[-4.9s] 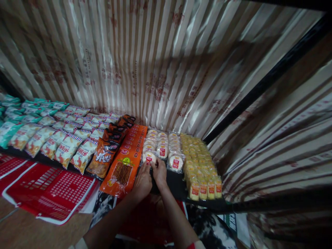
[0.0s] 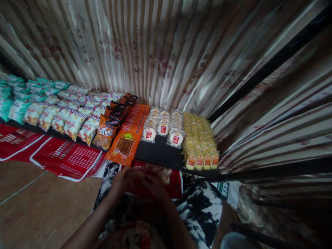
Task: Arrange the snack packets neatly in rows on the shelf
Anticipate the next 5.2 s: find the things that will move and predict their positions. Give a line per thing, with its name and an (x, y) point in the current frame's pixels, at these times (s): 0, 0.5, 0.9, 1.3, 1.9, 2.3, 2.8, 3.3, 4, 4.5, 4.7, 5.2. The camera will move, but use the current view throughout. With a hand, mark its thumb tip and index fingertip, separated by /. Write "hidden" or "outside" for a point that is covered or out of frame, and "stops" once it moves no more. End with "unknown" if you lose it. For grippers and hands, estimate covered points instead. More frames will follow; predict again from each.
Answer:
round white cake packet with red label: (137, 178) (148, 176) (153, 169) (156, 157) (164, 143) (163, 138) (162, 135) stops
left hand: (129, 172)/(132, 172) (138, 172)/(141, 166) (143, 168)/(146, 158) (150, 159)/(154, 152) (161, 155)/(166, 145) (161, 152)/(165, 142) (162, 149)/(164, 142) (163, 148)/(165, 142) (141, 140)/(139, 130) (140, 145)/(138, 134) (141, 145)/(138, 134) (140, 131)/(141, 124)
right hand: (142, 180)/(138, 178) (154, 177)/(150, 178) (160, 170)/(156, 166) (161, 160)/(160, 158) (171, 146)/(171, 144) (169, 142)/(169, 140) (168, 143)/(168, 139) stops

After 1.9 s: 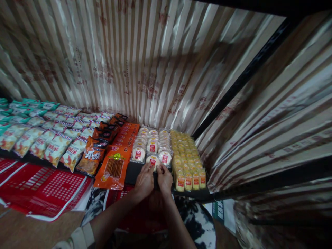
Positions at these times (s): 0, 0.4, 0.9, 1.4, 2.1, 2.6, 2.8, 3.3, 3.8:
round white cake packet with red label: (153, 163) (152, 157) (151, 155) stops
left hand: (150, 177)/(154, 166) (150, 173)/(153, 162) (151, 170)/(152, 161) (152, 168)/(153, 161) (130, 162)/(127, 151) (129, 166)/(126, 155) (129, 167)/(126, 155) (128, 151)/(129, 144) (129, 154)/(128, 145)
right hand: (159, 166)/(159, 164) (158, 162)/(158, 160) (157, 163)/(157, 159) stops

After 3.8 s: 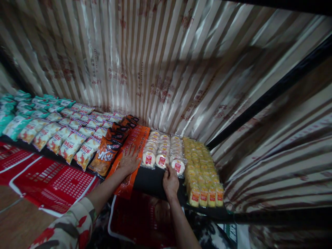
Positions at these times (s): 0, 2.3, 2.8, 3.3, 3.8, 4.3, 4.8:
round white cake packet with red label: hidden hidden hidden hidden hidden (158, 220) (165, 219)
right hand: (168, 172)/(166, 165) (159, 227)/(159, 212) unknown

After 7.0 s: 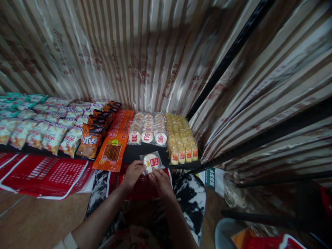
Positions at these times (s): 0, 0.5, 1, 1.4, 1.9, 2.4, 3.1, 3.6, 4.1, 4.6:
round white cake packet with red label: (153, 163) (148, 163) (149, 169) (149, 169) (149, 163) (151, 155) (149, 146) (148, 142) stops
left hand: (148, 166)/(144, 164) (146, 166)/(143, 165) (144, 168)/(147, 165) (144, 165)/(147, 162) (142, 159)/(142, 152) (142, 161)/(145, 152) (144, 160)/(147, 150) (144, 156)/(147, 147) stops
right hand: (153, 168)/(153, 168) (148, 169)/(149, 169) (154, 167)/(159, 160) (152, 166)/(152, 163) (152, 161)/(153, 160) (154, 154)/(156, 154) (153, 146)/(154, 146) (152, 142)/(153, 142) stops

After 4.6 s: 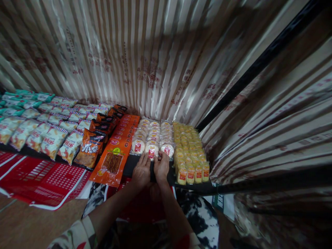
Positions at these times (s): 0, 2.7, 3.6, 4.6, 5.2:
round white cake packet with red label: hidden hidden hidden (143, 196) (147, 190)
left hand: (148, 168)/(151, 158) (147, 185)/(150, 188) (140, 190)/(140, 189) (139, 195)/(140, 190) (139, 193)/(137, 181)
right hand: (157, 156)/(158, 153) (149, 193)/(146, 187) (139, 213)/(132, 204) (147, 200)/(146, 196) (151, 195)/(151, 192)

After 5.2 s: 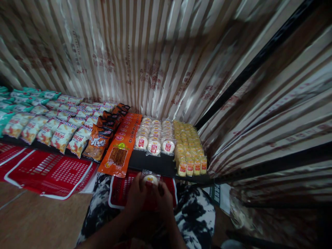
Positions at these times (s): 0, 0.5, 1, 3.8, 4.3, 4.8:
round white cake packet with red label: (150, 181) (156, 173) (164, 164) (170, 149) (169, 151) (168, 152)
left hand: (143, 184)/(140, 174) (149, 182)/(150, 170) (156, 172)/(158, 162) unknown
right hand: (155, 184)/(154, 183) (160, 175)/(160, 173) (168, 167)/(173, 162) (162, 163)/(161, 154) unknown

